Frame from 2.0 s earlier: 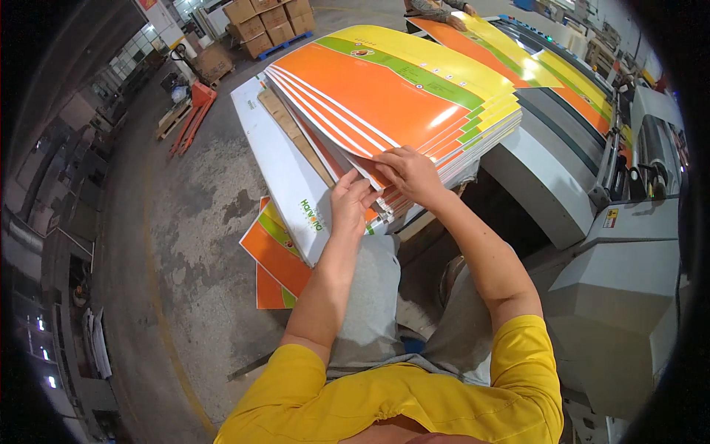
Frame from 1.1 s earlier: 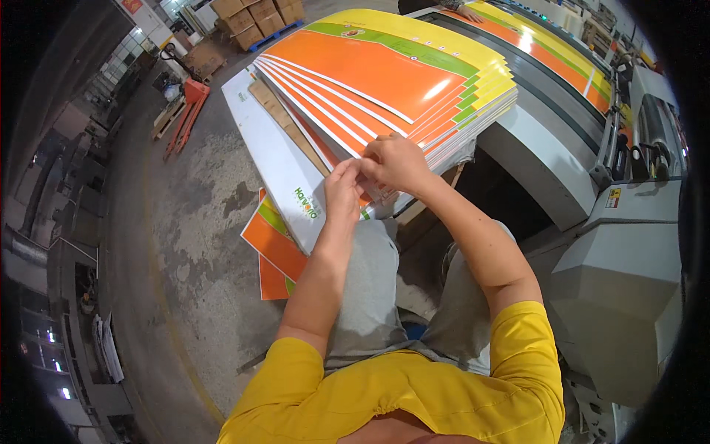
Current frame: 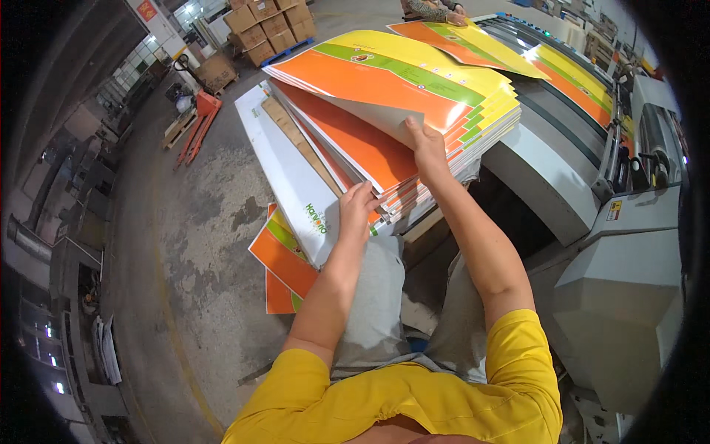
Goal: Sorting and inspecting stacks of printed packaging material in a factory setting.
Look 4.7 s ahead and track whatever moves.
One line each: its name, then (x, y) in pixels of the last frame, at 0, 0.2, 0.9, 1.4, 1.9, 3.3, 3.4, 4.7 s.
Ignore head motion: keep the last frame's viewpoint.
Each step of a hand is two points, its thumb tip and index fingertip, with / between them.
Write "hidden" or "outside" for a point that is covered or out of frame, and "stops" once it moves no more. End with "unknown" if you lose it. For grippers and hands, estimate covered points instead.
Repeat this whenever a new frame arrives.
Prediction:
bunch of orange, green and yellow printed sheets: (397, 82) (389, 93) (392, 97) (401, 100) (397, 104) stops
left hand: (368, 183)/(374, 187) (373, 186)/(376, 188) (362, 177)/(368, 174) (372, 188)/(374, 180) (375, 187)/(378, 180) (368, 180)/(359, 172) (368, 181)/(360, 172) (364, 176)/(369, 169)
right hand: (410, 117)/(396, 126) (382, 158)/(379, 155) (373, 167)/(373, 160) (378, 171)/(379, 168) (381, 187)/(377, 175) (383, 172)/(384, 166) (383, 172)/(384, 165) (379, 176)/(382, 171)

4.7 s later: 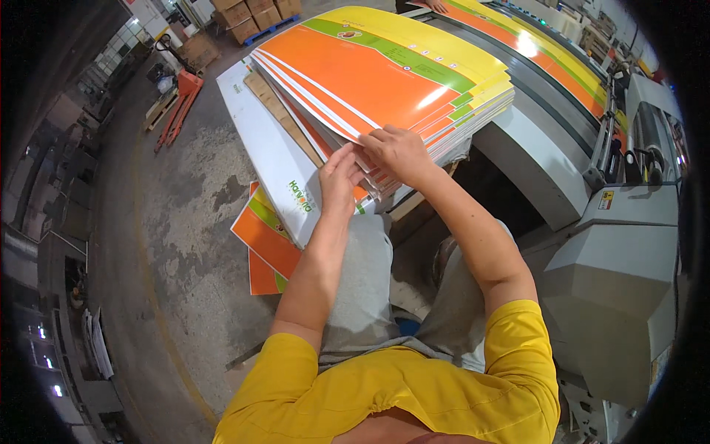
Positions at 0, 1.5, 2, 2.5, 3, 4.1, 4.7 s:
bunch of orange, green and yellow printed sheets: (382, 75) (377, 75) (388, 61) (387, 79) (386, 61) (381, 76) (383, 74)
left hand: (350, 151)/(355, 144) (353, 155)/(348, 146) (354, 152)/(359, 156) (352, 151)/(359, 147) (362, 163)/(363, 153) (343, 154)/(347, 147) (355, 157)/(346, 148)
right hand: (366, 152)/(369, 146) (369, 145)/(371, 139) (378, 98)/(371, 102) (360, 152)/(360, 140) (398, 89)/(384, 96) (361, 153)/(367, 151) (374, 142)/(372, 131)

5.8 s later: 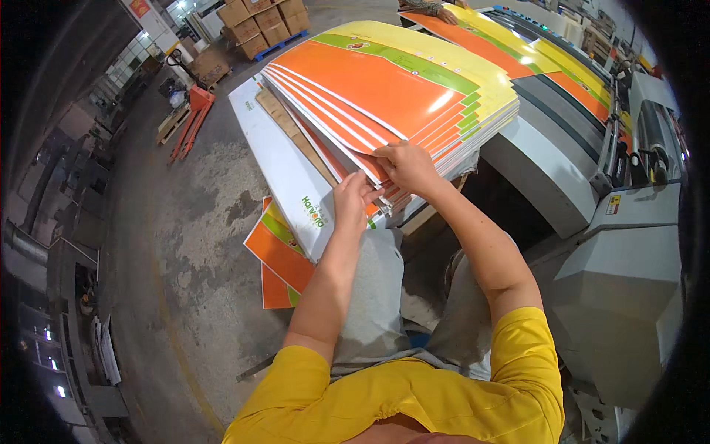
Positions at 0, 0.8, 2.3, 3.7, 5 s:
right hand: (376, 159)/(377, 159) (378, 168)/(375, 159) (372, 173)/(372, 163) (377, 183)/(373, 169) (376, 178)/(376, 166)

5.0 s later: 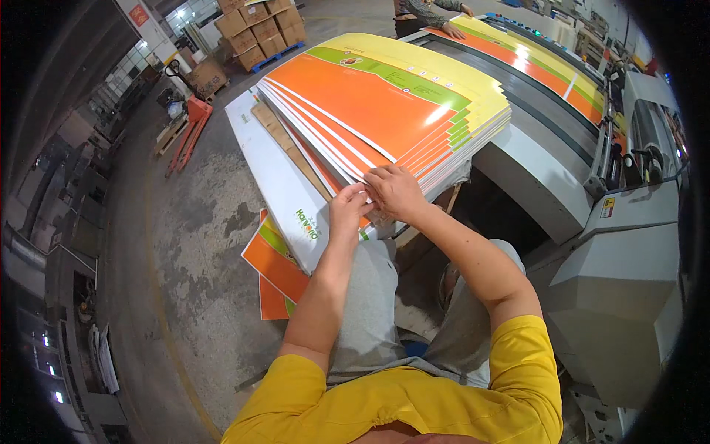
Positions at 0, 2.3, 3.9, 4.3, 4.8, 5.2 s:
bunch of orange, green and yellow printed sheets: (379, 102) (382, 104) (379, 104) (373, 118) (373, 118) (353, 121)
single orange, green and yellow printed sheet: hidden hidden hidden (380, 109) (244, 231) (183, 309)
right hand: (370, 190)/(369, 178) (371, 186)/(378, 181) (372, 188)/(381, 179) (379, 187)/(375, 178) (262, 387)/(243, 375) (357, 199)/(351, 180)

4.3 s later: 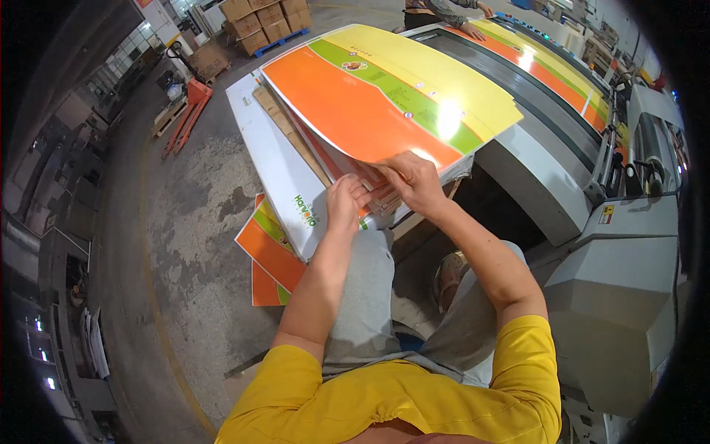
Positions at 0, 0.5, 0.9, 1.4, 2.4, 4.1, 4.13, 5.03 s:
bunch of orange, green and yellow printed sheets: (383, 111) (383, 111) (361, 108) (364, 97) (375, 94) (373, 94) stops
single orange, green and yellow printed sheet: (388, 98) (247, 213) (181, 293) stops
left hand: (352, 173)/(364, 172) (367, 179)/(369, 171) (360, 174)/(362, 166) (359, 169)/(367, 168) (372, 187)/(367, 178) (361, 174)/(368, 177) stops
right hand: (382, 176)/(379, 167) (256, 376)/(237, 363) (359, 187)/(354, 168) (373, 189)/(366, 168) (381, 166)/(385, 164) (374, 179)/(381, 174) (374, 180)/(381, 175) (384, 170)/(385, 168)

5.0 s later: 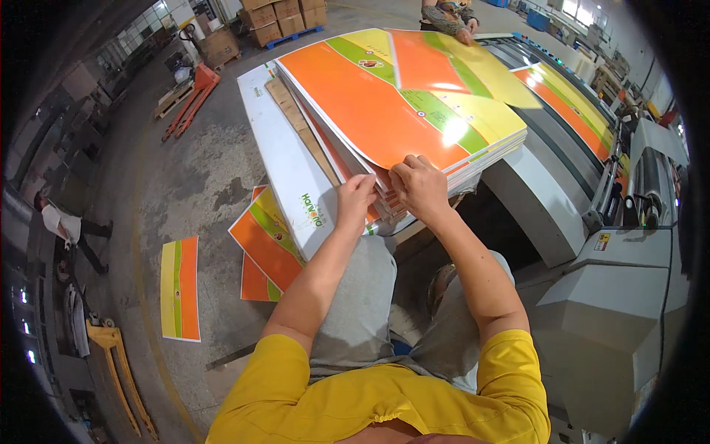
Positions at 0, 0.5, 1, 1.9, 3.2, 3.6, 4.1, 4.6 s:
left hand: (373, 175)/(369, 170) (375, 178)/(377, 170) (369, 178)/(365, 168) (371, 177)/(373, 169) (371, 180)/(369, 172) (370, 184)/(374, 181) (375, 191)/(377, 187) (365, 181)/(370, 179)
right hand: (397, 178)/(398, 176) (389, 181)/(397, 177) (392, 183)/(396, 181) (390, 188)/(397, 186) (388, 184)/(393, 184) (398, 162)/(399, 158) (388, 189)/(394, 185) (390, 175)/(394, 171)

